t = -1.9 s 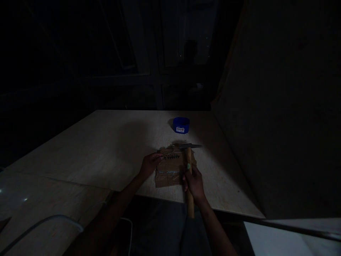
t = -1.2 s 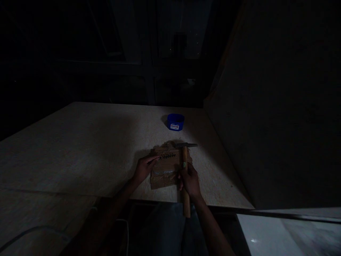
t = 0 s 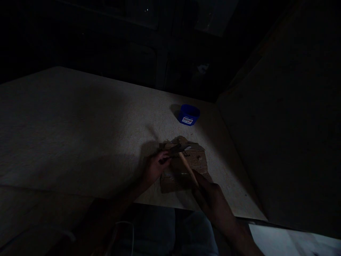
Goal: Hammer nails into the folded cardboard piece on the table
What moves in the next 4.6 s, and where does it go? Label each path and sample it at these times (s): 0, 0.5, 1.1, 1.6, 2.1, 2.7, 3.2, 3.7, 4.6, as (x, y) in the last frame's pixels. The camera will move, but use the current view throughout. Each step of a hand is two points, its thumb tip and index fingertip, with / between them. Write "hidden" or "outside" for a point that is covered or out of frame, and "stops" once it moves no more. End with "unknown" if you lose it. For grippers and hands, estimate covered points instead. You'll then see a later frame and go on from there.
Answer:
wooden-handled hammer: (192, 175) (187, 173) (195, 171) (212, 189) (235, 214) (261, 222) (273, 224) (220, 194) (205, 173)
folded cardboard piece: (182, 168) (184, 167) (183, 166) (183, 166) (187, 166) (209, 162) (227, 166) stops
left hand: (170, 160)/(170, 153) (170, 161)/(171, 152) (171, 160)/(171, 153) (171, 159)/(169, 149) (174, 166)/(167, 144) (198, 161)/(192, 139) (202, 163)/(200, 144) (172, 161)/(170, 156) (175, 162)/(175, 158)
right hand: (192, 187)/(184, 172) (192, 190)/(184, 175) (195, 187)/(188, 173) (206, 200)/(202, 187) (222, 219)/(216, 204) (236, 229)/(225, 210) (240, 227)/(229, 204) (199, 193)/(194, 173) (191, 168)/(191, 158)

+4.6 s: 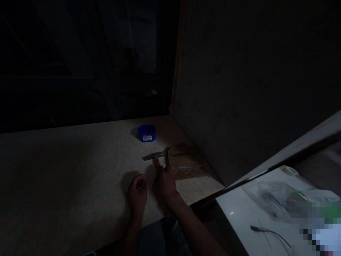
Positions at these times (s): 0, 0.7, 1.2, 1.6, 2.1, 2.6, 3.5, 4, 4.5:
wooden-handled hammer: (160, 177) (160, 178) (163, 185) stops
folded cardboard piece: (186, 162) (186, 162) (186, 162) (186, 162) (186, 162) (183, 162) (178, 163) (88, 219) (61, 241)
left hand: (144, 180)/(145, 177) (145, 180)/(145, 177) (145, 184)/(145, 181) (161, 234)/(166, 245) (157, 221)/(158, 226) unknown
right hand: (160, 178)/(159, 170) (157, 181)/(158, 175) (177, 218)/(170, 220) (167, 228)/(165, 237) (173, 241)/(171, 247) unknown

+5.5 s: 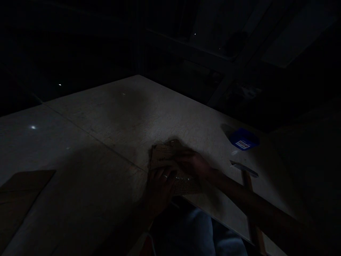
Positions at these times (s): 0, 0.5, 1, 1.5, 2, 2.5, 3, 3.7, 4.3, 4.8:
small dark nail: hidden (174, 157) (174, 157) (152, 141) (145, 149) (145, 149) (145, 149) hidden hidden hidden
small dark nail: hidden hidden hidden hidden hidden hidden (169, 156) (143, 146) (131, 141) (131, 141)
right hand: (178, 162)/(170, 163) (180, 165)/(172, 165) (180, 163)/(175, 165) (158, 140)/(153, 143) (160, 137)/(162, 142) (173, 163)/(168, 160) (174, 160)/(168, 160) (145, 143)/(146, 147) (174, 160)/(172, 159) (177, 159)/(168, 157)

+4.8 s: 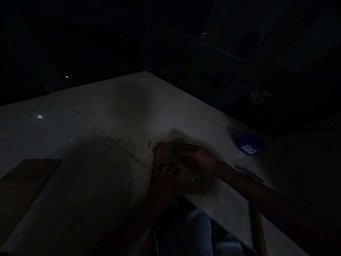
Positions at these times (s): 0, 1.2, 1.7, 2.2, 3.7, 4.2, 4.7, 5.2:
small dark nail: (175, 153) (138, 149) stops
small dark nail: hidden hidden hidden (182, 156) (141, 147) (144, 148) stops
small dark nail: hidden hidden hidden hidden hidden hidden (165, 154) (162, 145)
right hand: (182, 158)/(174, 155) (182, 160)/(181, 160) (181, 161)/(173, 162) (185, 158)/(181, 159) (145, 149)/(139, 151) (162, 164)/(160, 157) (169, 161)/(161, 160) (166, 147)/(157, 146)

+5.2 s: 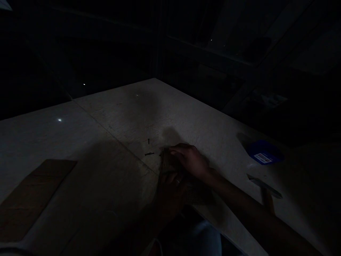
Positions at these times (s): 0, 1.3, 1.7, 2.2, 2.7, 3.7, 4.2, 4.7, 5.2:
wooden-handled hammer: (270, 208) (270, 208) (270, 208) (270, 208) (270, 208) (270, 208) (270, 208) outside outside
folded cardboard piece: (186, 178) (188, 179) (188, 179) (188, 178) (185, 176) (187, 177) (182, 172) (179, 169) (203, 176)
small dark nail: (169, 151) (154, 155) (154, 155) (154, 155) (154, 155) (154, 155) hidden hidden hidden
small dark nail: hidden (162, 158) (152, 155) (150, 160) stops
small dark nail: hidden hidden hidden hidden (176, 163) (137, 161) stops
left hand: (185, 188)/(189, 181) (186, 188)/(189, 179) (186, 189)/(188, 181) (187, 189)/(191, 179) (186, 188)/(189, 179) (186, 188)/(189, 180) (192, 197)/(189, 178) (180, 190)/(188, 178) (195, 196)/(217, 191)
right hand: (173, 153)/(164, 151) (170, 161)/(161, 161) (156, 155)/(151, 155) (166, 149)/(169, 153) (181, 166)/(173, 167) (164, 152)/(160, 151) (272, 201)/(264, 196) (266, 216)/(267, 207) (299, 234)/(284, 215)

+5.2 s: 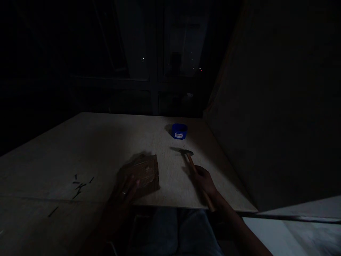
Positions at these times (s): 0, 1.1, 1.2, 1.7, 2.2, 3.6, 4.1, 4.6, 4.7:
wooden-handled hammer: (196, 175) (213, 163) (213, 165) (215, 168) (216, 174) hidden hidden (220, 167) (221, 166)
folded cardboard piece: (140, 176) (177, 169) stops
left hand: (125, 198)/(139, 182) (167, 164)/(162, 159) (165, 164)/(160, 161) (165, 164)/(163, 160) (164, 163)/(165, 160) (87, 184)/(87, 181) (70, 201)/(74, 199) (131, 165)/(134, 161) (151, 161)/(152, 159)
right hand: (194, 174)/(191, 167) (200, 161)/(198, 155) (199, 161)/(197, 156) (201, 161)/(199, 158) (203, 161)/(204, 161) unknown

